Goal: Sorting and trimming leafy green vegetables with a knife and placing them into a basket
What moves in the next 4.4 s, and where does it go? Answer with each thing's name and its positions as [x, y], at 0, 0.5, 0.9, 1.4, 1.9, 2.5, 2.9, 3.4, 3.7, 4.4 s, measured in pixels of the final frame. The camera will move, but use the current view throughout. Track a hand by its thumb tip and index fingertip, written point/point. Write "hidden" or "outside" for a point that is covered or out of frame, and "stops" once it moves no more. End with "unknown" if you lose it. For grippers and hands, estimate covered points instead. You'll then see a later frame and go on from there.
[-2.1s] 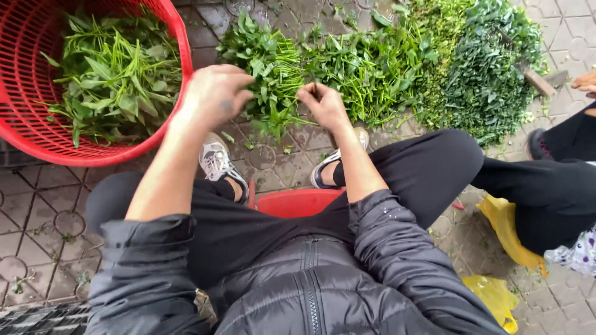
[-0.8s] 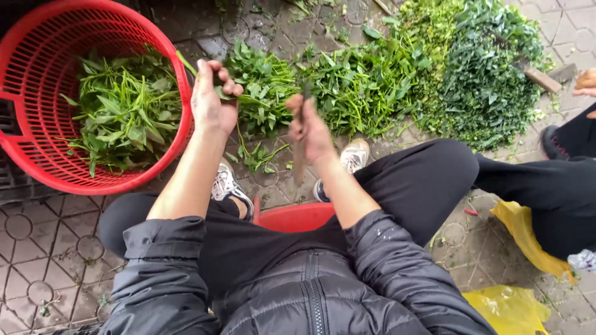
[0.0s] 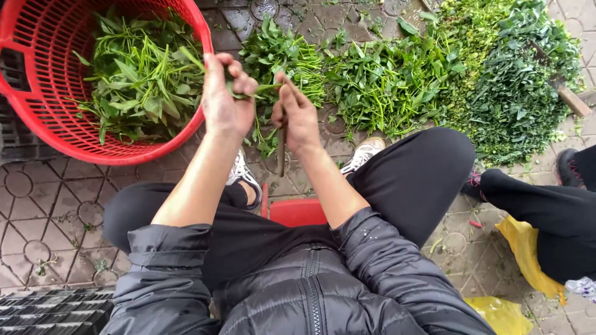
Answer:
knife: [282, 135] [327, 132] [328, 126] [329, 116] [331, 105] [324, 133] [345, 125] [317, 138] [328, 116] [323, 142]
leafy green sprig: [265, 141] [265, 141] [265, 141] [266, 138] [297, 101] [239, 90] hidden hidden hidden hidden
leafy green sprig: hidden hidden hidden hidden hidden hidden hidden hidden [284, 111] [311, 99]
left hand: [208, 55]/[226, 59] [201, 75]/[165, 61] [258, 124]/[251, 123] [255, 120]/[250, 119] [290, 100]/[290, 96] [292, 89]/[290, 91] [218, 80]/[217, 85] [215, 120]/[206, 77] [253, 106]/[252, 79] [307, 106]/[303, 109]
right hand: [286, 89]/[278, 79] [353, 94]/[347, 102] [300, 132]/[301, 127] [291, 136]/[293, 132] [302, 99]/[307, 93] [326, 93]/[317, 91] [373, 90]/[356, 98] [320, 107]/[323, 105] [312, 97]/[312, 94] [329, 91]/[321, 87]

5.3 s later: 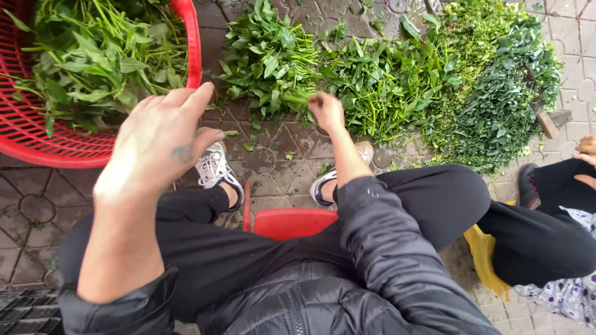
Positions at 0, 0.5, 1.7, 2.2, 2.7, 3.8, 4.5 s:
knife: [335, 137] [342, 127] [345, 135] [337, 133] [329, 131] [322, 158] [326, 140]
leafy green sprig: [293, 99] [297, 114] [274, 86] hidden hidden hidden hidden
left hand: [219, 137]/[208, 90] [290, 119]/[288, 104] [248, 94]/[245, 100] [193, 139]/[179, 87] [243, 125]/[236, 84] [304, 111]/[305, 109] [291, 67]/[294, 69]
right hand: [309, 104]/[309, 101] [318, 113]/[318, 107] [390, 102]/[373, 108] [314, 96]/[314, 103] [320, 101]/[320, 97] [314, 102]/[311, 97] [300, 128]/[299, 118]

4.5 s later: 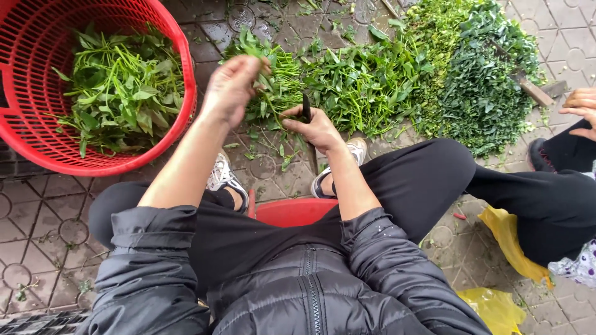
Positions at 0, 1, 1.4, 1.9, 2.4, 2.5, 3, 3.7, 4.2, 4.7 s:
knife: [309, 130] [304, 141] [312, 170] [307, 153] [314, 140] [305, 149] [312, 157] [324, 116] [306, 151] [316, 151]
leafy green sprig: hidden hidden hidden [275, 149] [288, 107] [287, 114] hidden hidden hidden hidden
leafy green sprig: hidden hidden hidden hidden hidden hidden hidden [284, 114] [296, 94] hidden
left hand: [259, 62]/[262, 63] [276, 117]/[269, 125] [117, 107]/[93, 97] [213, 118]/[204, 117] [279, 110]/[276, 114] [279, 120]/[273, 123] [131, 108]/[104, 90] [273, 99]/[270, 96] [291, 104]/[286, 105] [132, 93]/[105, 84]
right hand: [284, 122]/[282, 115] [308, 88]/[305, 86] [306, 129]/[312, 130] [287, 139]/[289, 136] [313, 93]/[294, 99] [296, 95]/[293, 94] [311, 119]/[315, 118] [303, 99]/[305, 94] [300, 96]/[296, 92] [324, 115]/[329, 114]

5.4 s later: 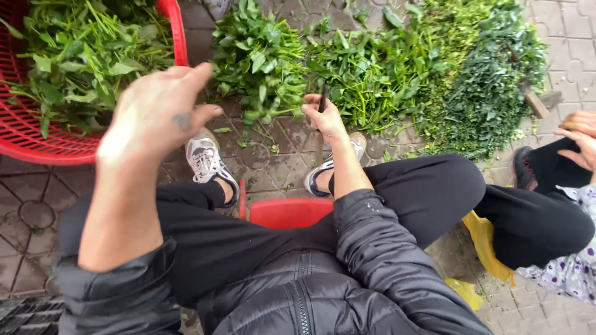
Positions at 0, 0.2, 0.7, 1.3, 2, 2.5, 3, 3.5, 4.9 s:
knife: [321, 112] [325, 118] [313, 139] [310, 139] [338, 97] [319, 146] [325, 129] [308, 138] [319, 128]
leafy green sprig: [270, 114] [272, 113] [298, 83] hidden hidden hidden hidden hidden hidden
leafy green sprig: hidden hidden hidden hidden [305, 89] [304, 92] [283, 112] hidden hidden
left hand: [215, 110]/[207, 66] [251, 96]/[248, 95] [290, 88]/[283, 86] [170, 111]/[137, 93] [305, 101]/[294, 92] [302, 96]/[300, 98] [283, 91]/[284, 89] [173, 133]/[161, 85] [269, 84]/[263, 85]
right hand: [303, 105]/[304, 98] [305, 103]/[307, 98] [324, 86]/[307, 85] [311, 99]/[319, 93] [317, 84]/[319, 79] [315, 91]/[310, 84] [365, 95]/[352, 109] [309, 102]/[311, 98] [341, 80]/[310, 75]

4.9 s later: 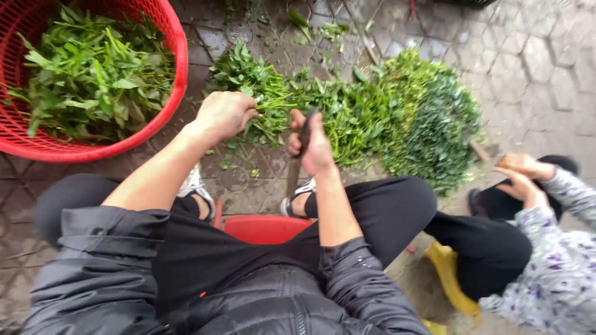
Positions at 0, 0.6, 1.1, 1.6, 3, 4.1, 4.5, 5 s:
knife: [298, 154] [311, 157] hidden hidden [305, 163] [307, 145] [301, 160] [297, 171]
leafy green sprig: [272, 105] [283, 132] hidden hidden hidden hidden hidden hidden
left hand: [257, 112]/[252, 113] [280, 132]/[280, 137] [139, 107]/[111, 80] [190, 124]/[186, 84] [281, 140]/[279, 143] [275, 129]/[280, 112] [256, 120]/[253, 126] [111, 102]/[69, 48]
right hand: [318, 114]/[293, 109] [350, 122]/[334, 132] [285, 142]/[287, 139] [273, 138]/[275, 137] [337, 117]/[327, 119] [293, 118]/[296, 120] [326, 120]/[327, 120] [301, 131]/[301, 126]

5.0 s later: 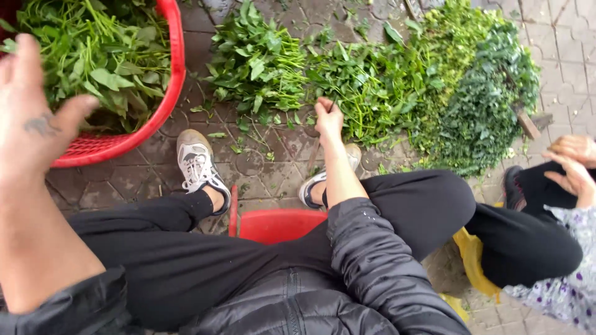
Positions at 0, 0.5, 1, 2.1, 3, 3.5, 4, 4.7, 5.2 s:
knife: [315, 149] hidden hidden [311, 154] [326, 119] [335, 98] [317, 162] hidden hidden
long leafy green stem: hidden hidden hidden hidden hidden [278, 87] [287, 77] hidden hidden
left hand: [98, 99]/[34, 38] [188, 132]/[177, 80] [203, 154]/[194, 102] [306, 104]/[302, 107] [179, 119]/[164, 67] [260, 95]/[259, 85] [279, 83]/[271, 85] [160, 130]/[140, 96] [199, 129]/[194, 85]
right hand: [319, 104]/[320, 98] [301, 109]/[302, 108] [288, 117]/[289, 110] [320, 99]/[313, 90] [292, 109]/[294, 108] [323, 77]/[321, 83] [319, 101]/[308, 102] [301, 102]/[300, 101] [287, 101]/[288, 99]

